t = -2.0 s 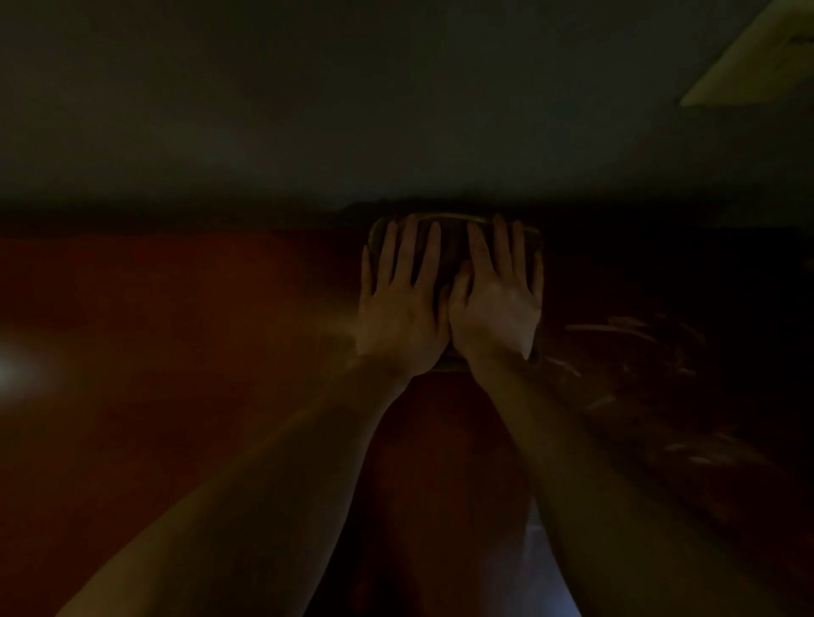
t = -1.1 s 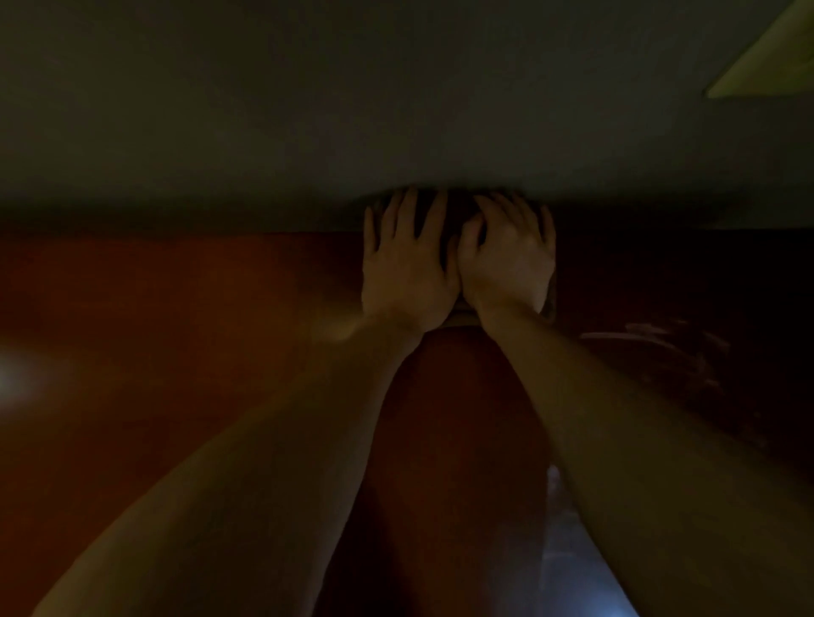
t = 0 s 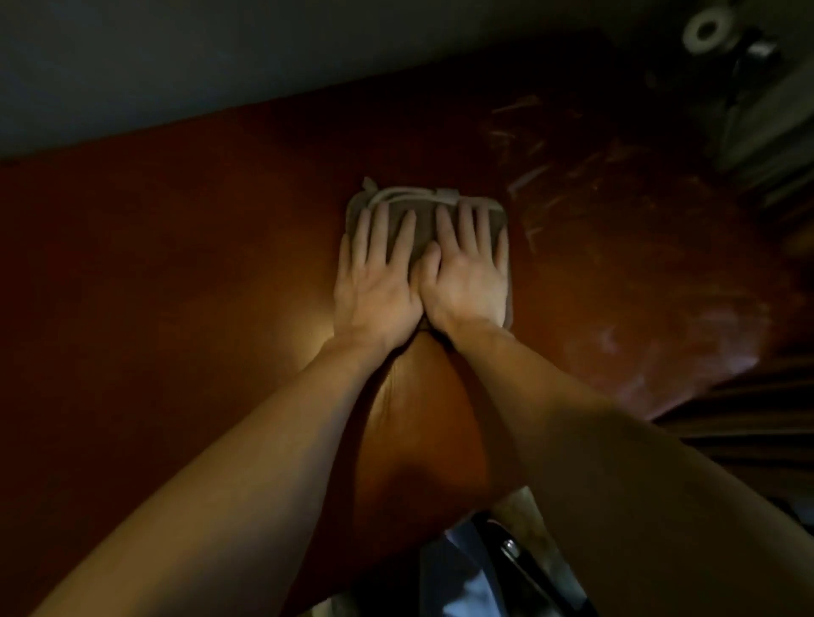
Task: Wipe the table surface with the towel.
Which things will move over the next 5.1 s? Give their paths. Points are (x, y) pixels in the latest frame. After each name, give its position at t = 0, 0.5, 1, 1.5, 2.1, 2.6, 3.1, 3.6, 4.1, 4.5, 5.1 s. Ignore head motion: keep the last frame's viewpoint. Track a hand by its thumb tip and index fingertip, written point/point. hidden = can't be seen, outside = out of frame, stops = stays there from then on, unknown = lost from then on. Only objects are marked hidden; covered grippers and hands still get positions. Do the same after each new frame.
brown folded towel: (426, 260) (472, 391) (514, 407) (538, 337) (518, 190) (503, 139) (491, 109) (484, 89) (478, 79) (482, 91) (537, 221)
left hand: (422, 264)/(403, 214) (471, 402)/(456, 337) (520, 395)/(525, 340) (534, 327)/(536, 275) (510, 182)/(497, 144) (495, 128)/(481, 89) (485, 98)/(469, 61) (477, 76)/(461, 44) (474, 60)/(452, 40) (480, 80)/(463, 48) (539, 216)/(519, 178)
right hand: (437, 242)/(448, 205) (498, 386)/(508, 332) (542, 398)/(568, 355) (557, 327)/(577, 286) (525, 179)/(530, 141) (513, 123)/(511, 94) (506, 87)/(500, 64) (498, 64)/(492, 46) (494, 46)/(483, 32) (492, 76)/(490, 44) (553, 211)/(558, 175)

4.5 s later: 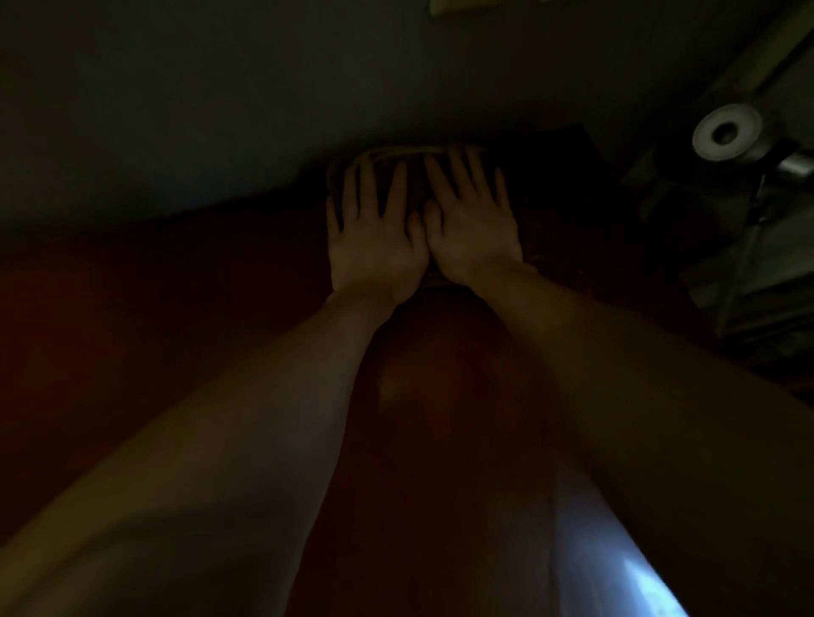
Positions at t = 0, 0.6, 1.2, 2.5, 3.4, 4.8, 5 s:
brown folded towel: (420, 218) (458, 443) outside (736, 584) (779, 504) (790, 496) (777, 517)
left hand: (412, 210)/(395, 165) (454, 452)/(440, 377) outside (754, 582)/(783, 521) (805, 501)/outside outside (786, 523)/(801, 466)
right hand: (432, 202)/(434, 156) (477, 441)/(495, 375) outside (765, 599)/outside outside outside (801, 529)/outside

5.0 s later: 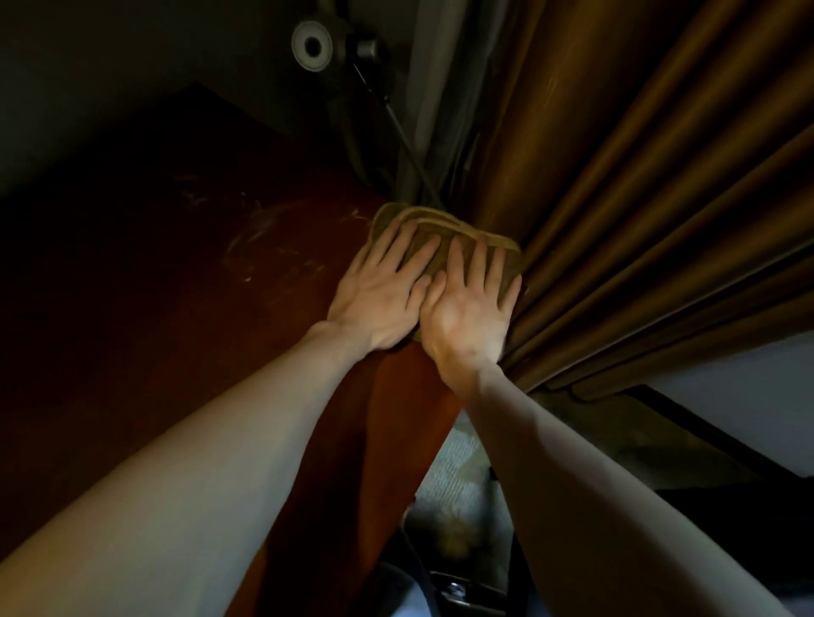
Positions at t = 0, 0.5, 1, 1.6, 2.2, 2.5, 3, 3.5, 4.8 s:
brown folded towel: (436, 275) (369, 404) (277, 520) (281, 413) (301, 264) (306, 212) (300, 169) (298, 172) (206, 505)
left hand: (428, 272)/(431, 235) (350, 411)/(353, 354) (255, 548)/(244, 473) (264, 406)/(256, 351) (287, 246)/(289, 208) (293, 201)/(295, 163) (296, 145)/(299, 122) (293, 159)/(295, 127) (184, 525)/(180, 447)
right hand: (446, 272)/(464, 238) (375, 404)/(396, 347) (268, 533)/(284, 445) (286, 390)/(292, 332) (310, 246)/(327, 208) (312, 197)/(330, 165) (311, 157)/(327, 133) (307, 162)/(321, 139) (201, 500)/(221, 425)

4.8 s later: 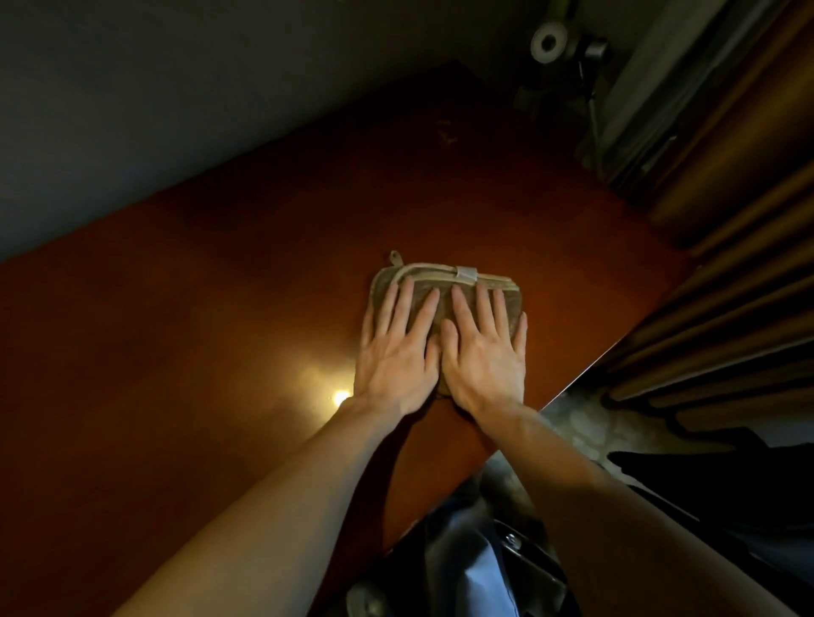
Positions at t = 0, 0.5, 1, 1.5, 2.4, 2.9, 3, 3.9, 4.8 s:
brown folded towel: (444, 329) (449, 267) (455, 170) (451, 123) (443, 88) (445, 99) (447, 106) (431, 310) (440, 257)
left hand: (435, 332)/(430, 290) (443, 253)/(437, 220) (448, 157)/(444, 130) (446, 109)/(439, 85) (439, 69)/(430, 56) (443, 91)/(437, 71) (445, 100)/(439, 80) (423, 308)/(424, 266) (433, 256)/(434, 216)
right hand: (452, 319)/(460, 284) (461, 244)/(465, 216) (464, 149)/(468, 129) (457, 105)/(460, 87) (448, 63)/(446, 56) (452, 84)/(448, 68) (453, 96)/(450, 78) (438, 299)/(443, 260) (450, 247)/(456, 216)

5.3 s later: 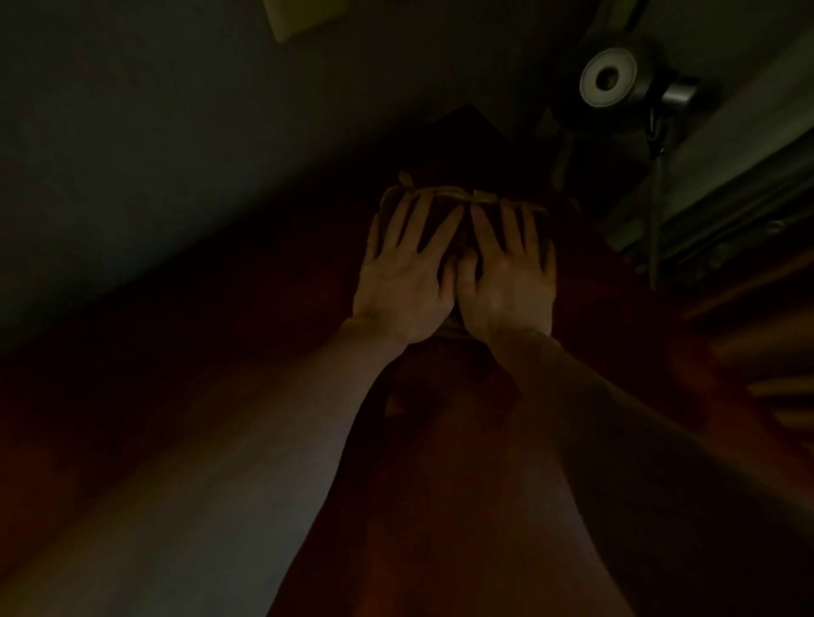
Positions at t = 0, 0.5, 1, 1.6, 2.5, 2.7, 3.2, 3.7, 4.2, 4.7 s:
brown folded towel: (459, 263) (465, 223) (361, 287) (16, 519) outside outside outside outside outside outside
left hand: (451, 255)/(453, 207) (459, 218)/(457, 176) (345, 291)/(341, 240) outside outside outside outside outside outside outside
right hand: (472, 250)/(481, 208) (473, 212)/(484, 169) (364, 278)/(369, 228) outside outside outside outside outside outside outside

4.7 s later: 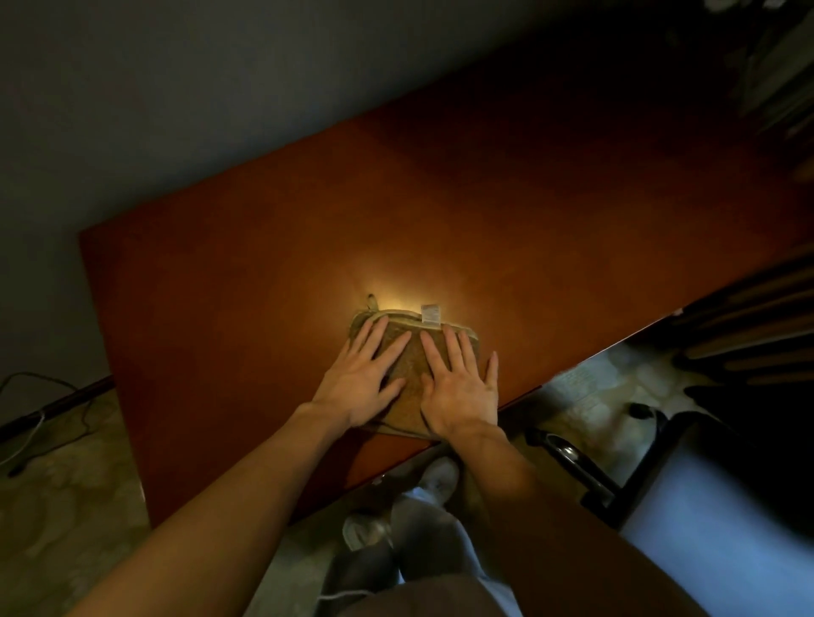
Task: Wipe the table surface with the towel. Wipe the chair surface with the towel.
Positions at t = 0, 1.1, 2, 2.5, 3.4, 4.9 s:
brown folded towel: (410, 374) (295, 457) outside outside outside outside
left hand: (405, 376)/(407, 327) (277, 427)/(271, 421) outside outside outside outside
right hand: (426, 370)/(428, 328) (332, 474)/(370, 462) outside outside unknown

